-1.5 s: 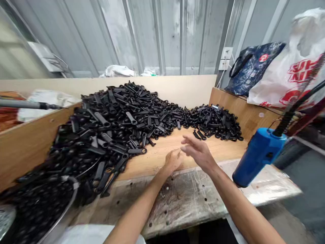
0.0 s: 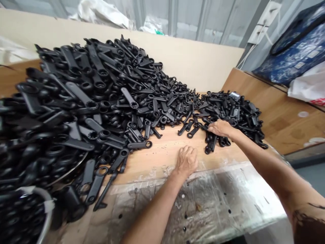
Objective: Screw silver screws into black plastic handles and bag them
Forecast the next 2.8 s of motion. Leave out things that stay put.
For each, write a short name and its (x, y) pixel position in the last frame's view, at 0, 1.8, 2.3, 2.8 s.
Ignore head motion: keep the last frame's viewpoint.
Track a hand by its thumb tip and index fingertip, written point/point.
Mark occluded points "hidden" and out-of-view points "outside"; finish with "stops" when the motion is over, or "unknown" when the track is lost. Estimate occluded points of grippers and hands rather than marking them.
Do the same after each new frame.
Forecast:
small square clock: (235, 95) (182, 115) (152, 122) (148, 113)
left hand: (195, 157)/(196, 156) (167, 128)/(184, 127) (120, 120)/(149, 113) (147, 125)/(93, 106)
right hand: (209, 129)/(211, 132) (172, 125)/(167, 115) (149, 113)/(144, 96) (121, 105)/(132, 96)

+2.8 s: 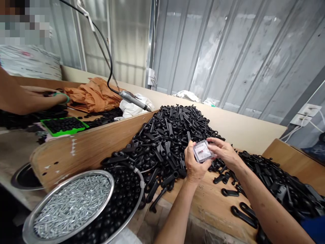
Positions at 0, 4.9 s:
left hand: (211, 159)/(191, 141) (220, 193)/(218, 180)
right hand: (208, 146)/(206, 141) (264, 174)/(267, 180)

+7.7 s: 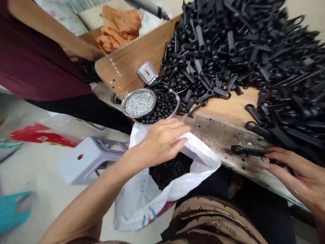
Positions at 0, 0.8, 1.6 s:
white woven sack: (162, 178) (155, 169) (155, 157)
left hand: (185, 140)/(191, 134) (111, 176)/(110, 167) unknown
right hand: (268, 164)/(265, 156) (211, 198)/(214, 206) (302, 188)/(295, 182)

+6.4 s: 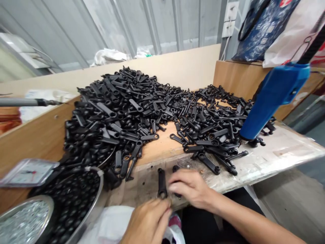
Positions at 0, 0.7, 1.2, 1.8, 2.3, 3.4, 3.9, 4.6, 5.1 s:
black plastic handle: (162, 183) (162, 183) (162, 183) (162, 183) (162, 183) (162, 183) (154, 178) (152, 180) (146, 190)
black plastic handle: (176, 178) (192, 171) (215, 212) (198, 220) (208, 212) (164, 195) (157, 181) (159, 180) (155, 186)
black plastic handle: hidden hidden hidden hidden hidden hidden hidden (195, 183) (166, 177)
right hand: (169, 188)/(166, 189) (251, 205)/(242, 195) (223, 202)/(217, 192) (210, 204)/(204, 198) (214, 199)/(208, 196) (177, 175)/(175, 173) (167, 172)/(169, 170) (210, 173)/(207, 176) (192, 155)/(187, 156)

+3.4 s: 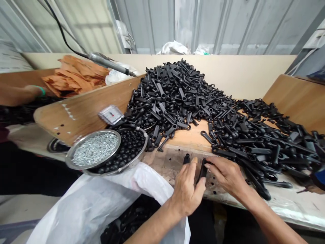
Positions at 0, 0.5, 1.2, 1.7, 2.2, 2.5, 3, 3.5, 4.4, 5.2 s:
black plastic handle: (186, 161) (182, 158) (183, 158) (179, 164) stops
black plastic handle: (202, 171) (187, 162) (189, 161) (187, 166) stops
black plastic handle: hidden hidden (222, 181) (194, 164) (193, 163) (192, 169) (193, 164) (194, 164) (193, 168) (193, 168)
black plastic handle: hidden hidden hidden hidden (220, 153) (218, 154) (201, 162) (202, 164) (202, 164) (201, 168)
black plastic handle: hidden hidden hidden hidden hidden hidden hidden (221, 159) (213, 169) (208, 166)
left hand: (201, 178)/(197, 159) (189, 176)/(192, 168) (191, 175)/(194, 167) (196, 182)/(202, 180) (195, 178)/(196, 170) (191, 180)/(188, 167) (207, 189)/(211, 180) (203, 185)/(211, 181) (213, 189)/(216, 184) (209, 187)/(216, 185)
right hand: (208, 165)/(205, 163) (195, 159)/(196, 158) (240, 181)/(234, 182) (223, 156)/(217, 155) (231, 153)/(223, 151) (231, 156)/(221, 154) (214, 155)/(205, 150) (229, 159)/(222, 159) (226, 171)/(221, 172) (224, 175)/(218, 171)

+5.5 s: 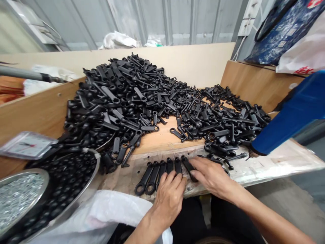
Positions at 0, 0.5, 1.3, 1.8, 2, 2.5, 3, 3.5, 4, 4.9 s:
black plastic handle: (189, 168) (187, 163) (189, 164) (189, 164) (189, 164) (186, 161) (188, 161) (188, 161) hidden hidden
black plastic handle: (209, 162) (206, 163) (213, 177) (210, 168) (204, 163) (198, 160) (196, 162) hidden hidden hidden
black plastic handle: hidden hidden (219, 161) (220, 161) (218, 163) (209, 161) (208, 164) hidden hidden (206, 168)
black plastic handle: hidden hidden hidden hidden hidden hidden (220, 150) (224, 151) (222, 144) (213, 162)
black plastic handle: hidden hidden hidden hidden hidden hidden hidden hidden (234, 147) (226, 165)
left hand: (181, 188)/(188, 181) (192, 185)/(198, 177) (209, 191)/(218, 181) (209, 185)/(218, 180) (205, 181)/(209, 181) (202, 179)/(209, 176) (201, 184)/(206, 180) (215, 158)/(219, 151) (218, 145)/(221, 143) (204, 167)/(201, 163)
right hand: (197, 170)/(192, 166) (218, 165)/(218, 166) (221, 176)/(211, 175) (224, 175)/(219, 169) (224, 177)/(222, 173) (215, 171)/(214, 172) (218, 171)/(214, 174) (236, 159)/(234, 156) (241, 150)/(237, 149) (228, 162)/(224, 158)

